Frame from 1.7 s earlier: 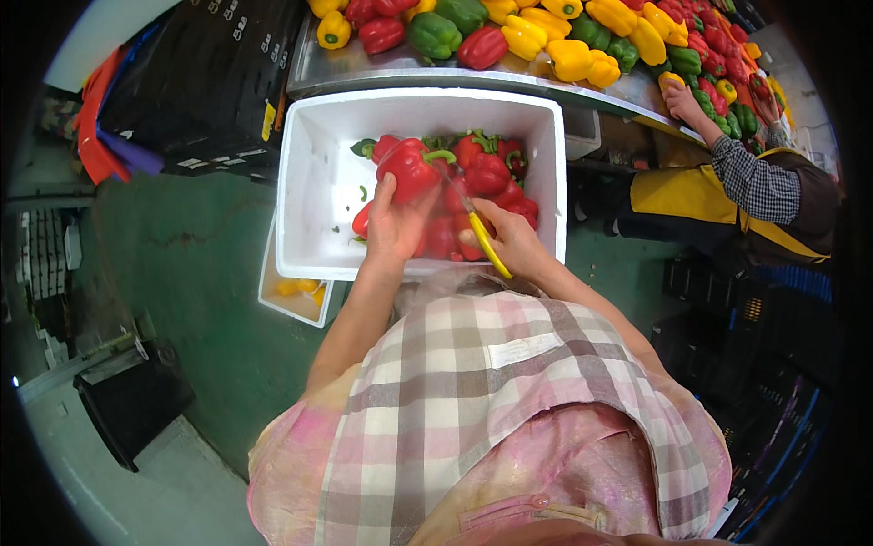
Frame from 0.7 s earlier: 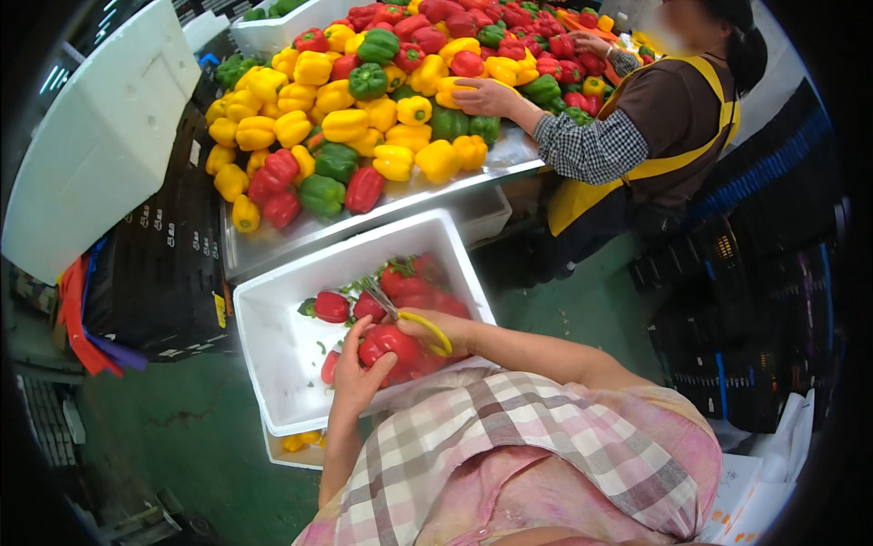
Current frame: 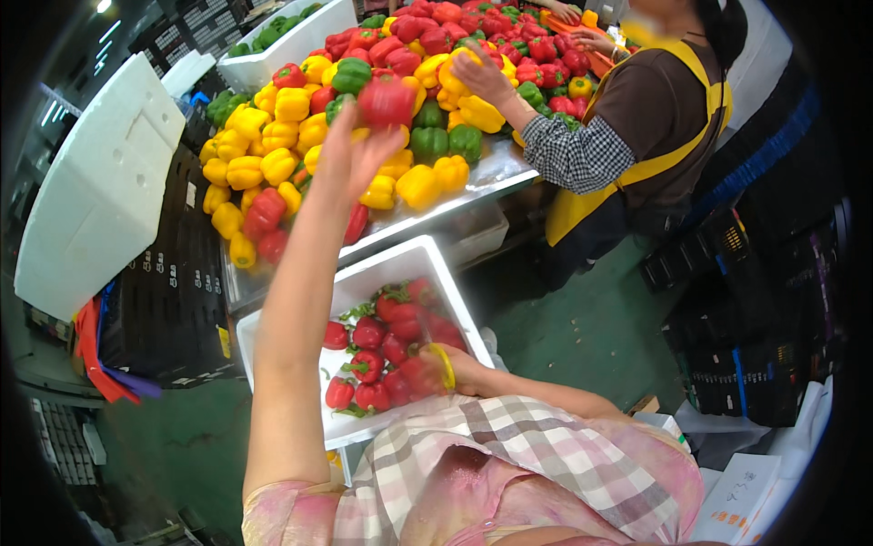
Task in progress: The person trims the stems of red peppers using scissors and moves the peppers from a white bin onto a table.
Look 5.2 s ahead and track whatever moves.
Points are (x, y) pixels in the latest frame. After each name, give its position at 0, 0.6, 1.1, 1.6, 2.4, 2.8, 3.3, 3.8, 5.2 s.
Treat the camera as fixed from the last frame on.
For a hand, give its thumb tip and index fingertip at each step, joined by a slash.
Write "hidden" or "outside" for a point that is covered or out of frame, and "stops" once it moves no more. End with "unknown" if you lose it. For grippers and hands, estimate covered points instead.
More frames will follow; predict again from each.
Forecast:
scissors with yellow and red handles: (435, 359) (443, 351) (523, 284) (570, 337) (560, 384) (551, 352) (568, 323) (561, 340) (608, 289)
red bell pepper: (386, 102) (453, 289) (453, 289) (453, 289) (453, 289) (453, 289) (442, 297) (539, 295) (589, 300)
left hand: (345, 109)/(369, 107) (374, 375)/(355, 352) (395, 330)/(378, 305) (465, 360)/(466, 338) (498, 348)/(488, 348) (461, 320)/(445, 311) (444, 289)/(429, 287) (517, 296)/(530, 293) (550, 283)/(572, 286)
right hand: (422, 352)/(421, 356) (430, 345)/(426, 347) (511, 292)/(512, 276) (565, 327)/(563, 326) (558, 378)/(553, 378) (546, 348)/(545, 346) (569, 322)/(562, 322) (557, 338)/(555, 334) (597, 287)/(591, 273)

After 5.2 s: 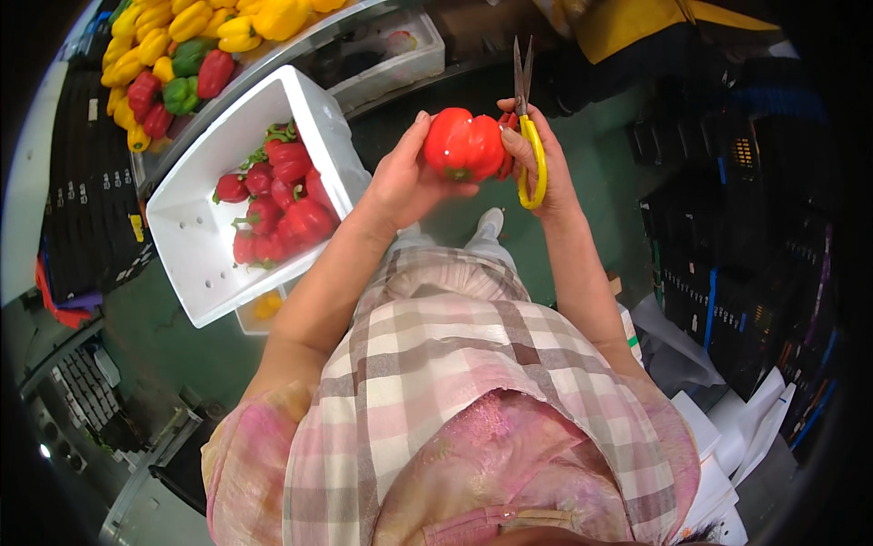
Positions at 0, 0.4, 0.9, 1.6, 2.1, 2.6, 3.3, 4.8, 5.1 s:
scissors with yellow and red handles: (524, 134) (473, 121) (388, 121) (372, 146) (368, 155) (399, 134) (409, 137) (409, 154) (432, 108)
red bell pepper: (464, 145) (385, 152) (304, 152) (313, 178) (314, 186) (337, 159) (334, 146) (367, 136) (355, 122)
left hand: (421, 115)/(466, 121) (358, 136)/(392, 111) (332, 167)/(318, 105) (319, 138)/(323, 129) (344, 163)/(345, 151) (268, 147)/(275, 143) (350, 154)/(347, 141) (288, 139)/(290, 137) (303, 152)/(314, 141)
right hand: (501, 128)/(503, 107) (440, 118)/(452, 91) (357, 154)/(373, 90) (345, 182)/(358, 108) (345, 187)/(359, 118) (380, 137)/(371, 118) (397, 122)/(382, 124) (415, 126)/(374, 112) (395, 131)/(409, 89)

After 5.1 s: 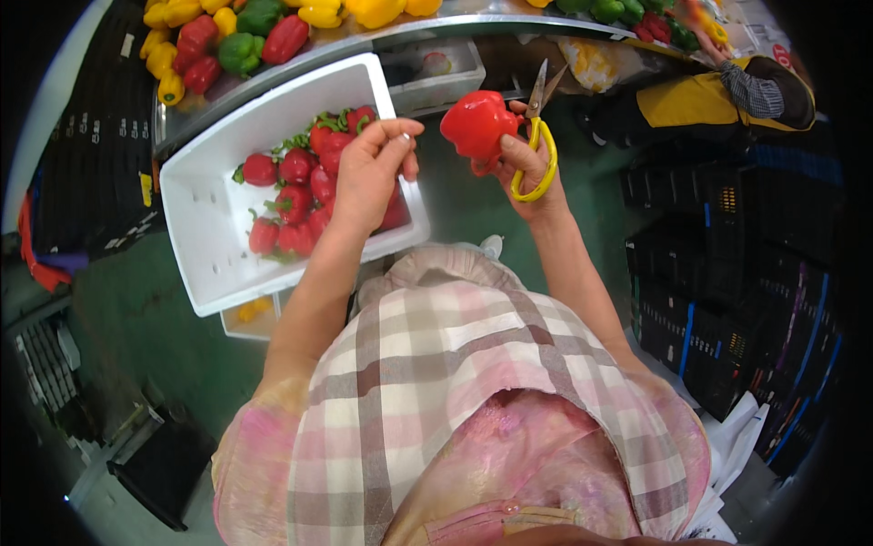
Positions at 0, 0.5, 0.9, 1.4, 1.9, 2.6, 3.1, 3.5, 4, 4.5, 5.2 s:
scissors with yellow and red handles: (533, 131) (550, 150) outside (490, 64) (536, 121) (550, 158) (495, 168) (351, 186) (362, 207) (352, 172) outside
red bell pepper: (479, 124) (520, 133) outside hidden hidden hidden hidden hidden hidden hidden hidden
red bell pepper: (259, 169) (259, 169) (259, 169) (259, 169) (259, 169) (261, 175) (257, 163) (278, 197) (297, 213) (307, 195) outside
left hand: (405, 140)/(418, 132) (394, 139)/(393, 144) (412, 138)/(405, 144) (320, 183)/(322, 184) (262, 345)/(256, 365) (269, 164)/(263, 188) (269, 162)/(254, 161) (289, 220)/(270, 172) (303, 237)/(295, 192) (316, 217)/(303, 166) (307, 181)/(305, 166)
right hand: (503, 142)/(509, 109) (544, 134)/(538, 132) outside (479, 63)/(477, 47) (525, 130)/(521, 111) (538, 159)/(539, 147) (474, 177)/(479, 142) (354, 206)/(342, 167) (367, 213)/(363, 194) (333, 171)/(335, 167) outside

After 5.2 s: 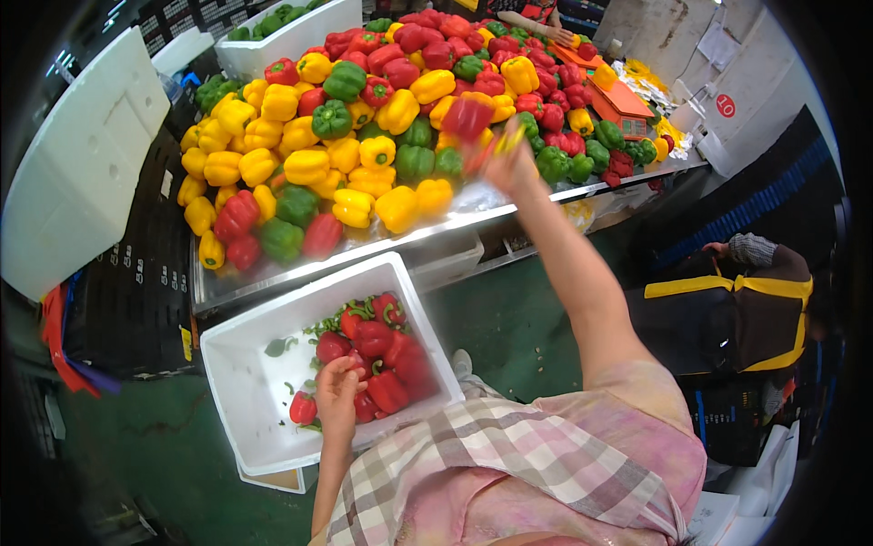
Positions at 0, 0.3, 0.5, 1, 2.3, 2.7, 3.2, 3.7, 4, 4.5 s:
scissors with yellow and red handles: (499, 142) (506, 130) (457, 272) (462, 360) (400, 391) (397, 346) (515, 83) (443, 328) (465, 361) (390, 392)
red bell pepper: (372, 339) (372, 339) (372, 339) (381, 335) (337, 373) (374, 367) hidden hidden hidden hidden
red bell pepper: (333, 348) (333, 348) (333, 348) (333, 348) (333, 348) (333, 348) (333, 348) (339, 347) (339, 340) (293, 357)
left hand: (353, 373)/(350, 359) (325, 378)/(321, 371) (322, 371)/(311, 362) (389, 343)/(379, 314) (352, 381)/(320, 354) (371, 381)/(355, 342) (338, 373)/(334, 359) (345, 360)/(337, 335) (347, 345)/(337, 328) (274, 364)/(296, 337)
right hand: (523, 116)/(483, 113) (513, 111)/(491, 116) (460, 256)/(443, 260) (448, 360)/(446, 343) (392, 400)/(393, 378) (385, 353)/(379, 341) (547, 59)/(510, 53) (436, 324)/(430, 318) (454, 361)/(451, 350) (382, 408)/(377, 380)

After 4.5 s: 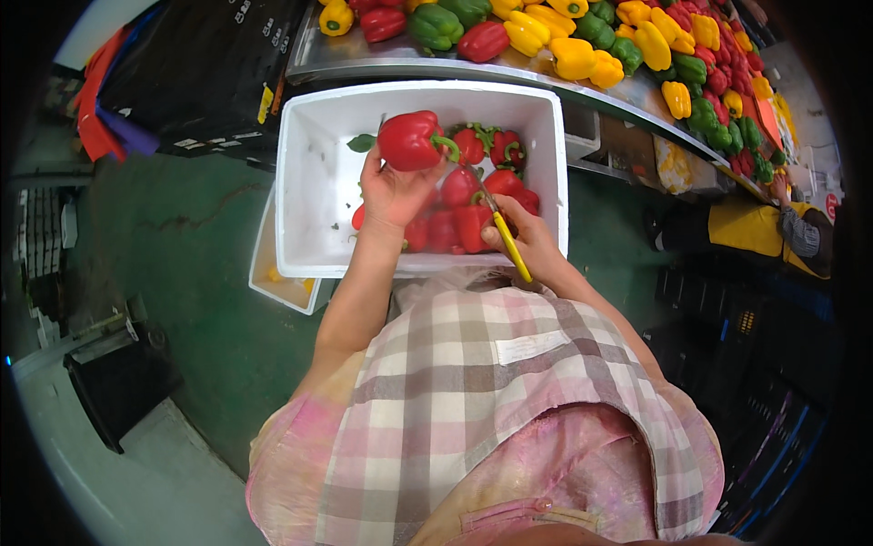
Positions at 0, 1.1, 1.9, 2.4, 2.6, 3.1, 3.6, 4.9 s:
scissors with yellow and red handles: (499, 221) (499, 223) (523, 188) (698, 57) (715, 46) (526, 202) (534, 208) (490, 218)
red bell pepper: (411, 141) (433, 176) (472, 203) (686, 16) hidden hidden hidden hidden
red bell pepper: (424, 194) (424, 194) (424, 194) (424, 194) (424, 194) (418, 187) (417, 180) (436, 172)
left hand: (381, 142)/(416, 123) (402, 191)/(425, 148) (443, 204)/(455, 172) (430, 182)/(433, 169) (432, 197)/(422, 177) (423, 207)/(408, 173) (434, 177)/(422, 165) (423, 166)/(431, 163)
right hand: (485, 235)/(488, 204) (485, 228)/(479, 227) (513, 186)/(489, 185) (726, 57)/(692, 30) (722, 43)/(702, 36) (519, 202)/(514, 189) (521, 209)/(521, 191) (485, 229)/(491, 206)

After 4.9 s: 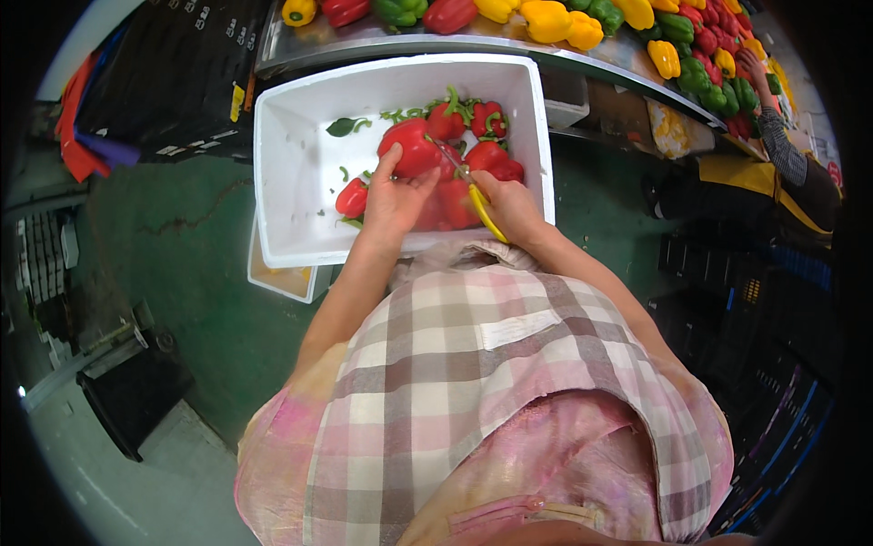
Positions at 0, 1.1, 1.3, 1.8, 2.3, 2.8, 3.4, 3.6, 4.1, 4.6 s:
scissors with yellow and red handles: (472, 191) (681, 10) (579, 108) (544, 182) (489, 187) (482, 181) (505, 158) (502, 149) (639, 58) (603, 64)
red bell pepper: (443, 163) (443, 163) (443, 163) (439, 161) (406, 107) (421, 123) (447, 147) (463, 154) (615, 31) hidden
left hand: (396, 145)/(407, 141) (395, 157)/(385, 145) (395, 175)/(380, 161) (454, 157)/(441, 148) (377, 102)/(407, 97) (386, 121)/(418, 110) (411, 126)/(435, 117) (425, 123)/(444, 130) (420, 175)/(410, 166) (353, 168)/(343, 147)
right hand: (467, 203)/(473, 179) outside (584, 91)/(566, 88) (533, 173)/(528, 164) (476, 203)/(486, 167) (468, 195)/(482, 167) (497, 147)/(483, 146) (493, 151)/(478, 143) (651, 39)/(616, 22) (617, 43)/(594, 41)

